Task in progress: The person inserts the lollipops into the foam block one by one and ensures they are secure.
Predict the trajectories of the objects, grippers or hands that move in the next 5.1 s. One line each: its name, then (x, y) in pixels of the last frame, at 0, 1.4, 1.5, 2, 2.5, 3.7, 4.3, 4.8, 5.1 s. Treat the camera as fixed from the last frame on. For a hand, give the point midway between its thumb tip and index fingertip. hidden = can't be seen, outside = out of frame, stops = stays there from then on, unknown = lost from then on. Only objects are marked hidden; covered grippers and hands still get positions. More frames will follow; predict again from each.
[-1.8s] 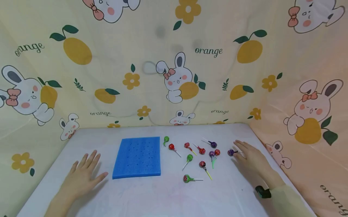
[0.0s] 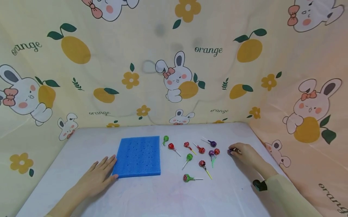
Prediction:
purple lollipop: (231, 151) (207, 134) (205, 133) (190, 131) (176, 131) (149, 133) (137, 134) (133, 135) (132, 135)
right hand: (233, 151) (210, 132) (207, 132) (193, 129) (180, 129) (152, 131) (141, 131) (137, 133) (136, 133)

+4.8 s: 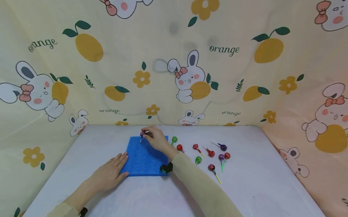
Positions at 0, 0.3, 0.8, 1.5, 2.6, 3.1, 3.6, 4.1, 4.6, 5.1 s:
right hand: (146, 132) (145, 132) (142, 134) (140, 135) (153, 131) (169, 136) (180, 145) (182, 147) stops

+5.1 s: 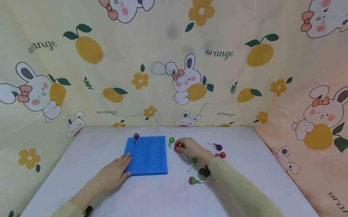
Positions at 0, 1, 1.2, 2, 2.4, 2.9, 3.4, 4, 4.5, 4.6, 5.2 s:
red lollipop with white stick: (177, 148) (171, 139) (167, 138) (154, 132) (149, 133) (146, 134) (145, 135) stops
right hand: (179, 147) (173, 140) (169, 138) (155, 132) (150, 132) (148, 134) stops

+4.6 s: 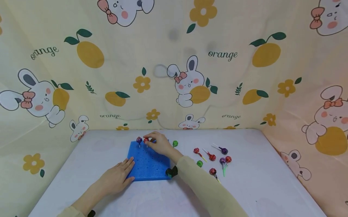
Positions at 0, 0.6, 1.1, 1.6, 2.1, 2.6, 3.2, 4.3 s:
right hand: (148, 139) (149, 139) (158, 136) (170, 135) (178, 138) (178, 142) (178, 142) (177, 139)

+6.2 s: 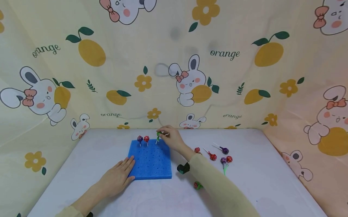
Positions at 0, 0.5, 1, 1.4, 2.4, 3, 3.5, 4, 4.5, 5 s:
right hand: (161, 133) (160, 134) (160, 135) (159, 135) (157, 137) (161, 137) (175, 137) (191, 142) (200, 148) (199, 150)

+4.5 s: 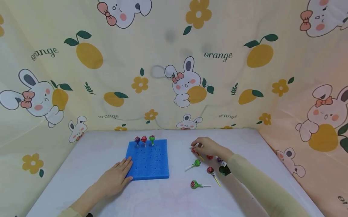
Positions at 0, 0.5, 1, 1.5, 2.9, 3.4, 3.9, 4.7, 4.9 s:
red lollipop with yellow stick: (194, 150) (194, 149) (194, 149) (193, 147) (171, 139) (160, 139) (151, 141) (140, 142) (139, 143)
right hand: (196, 147) (196, 150) (196, 150) (195, 148) (172, 139) (162, 140) (153, 141) (143, 142) (141, 143)

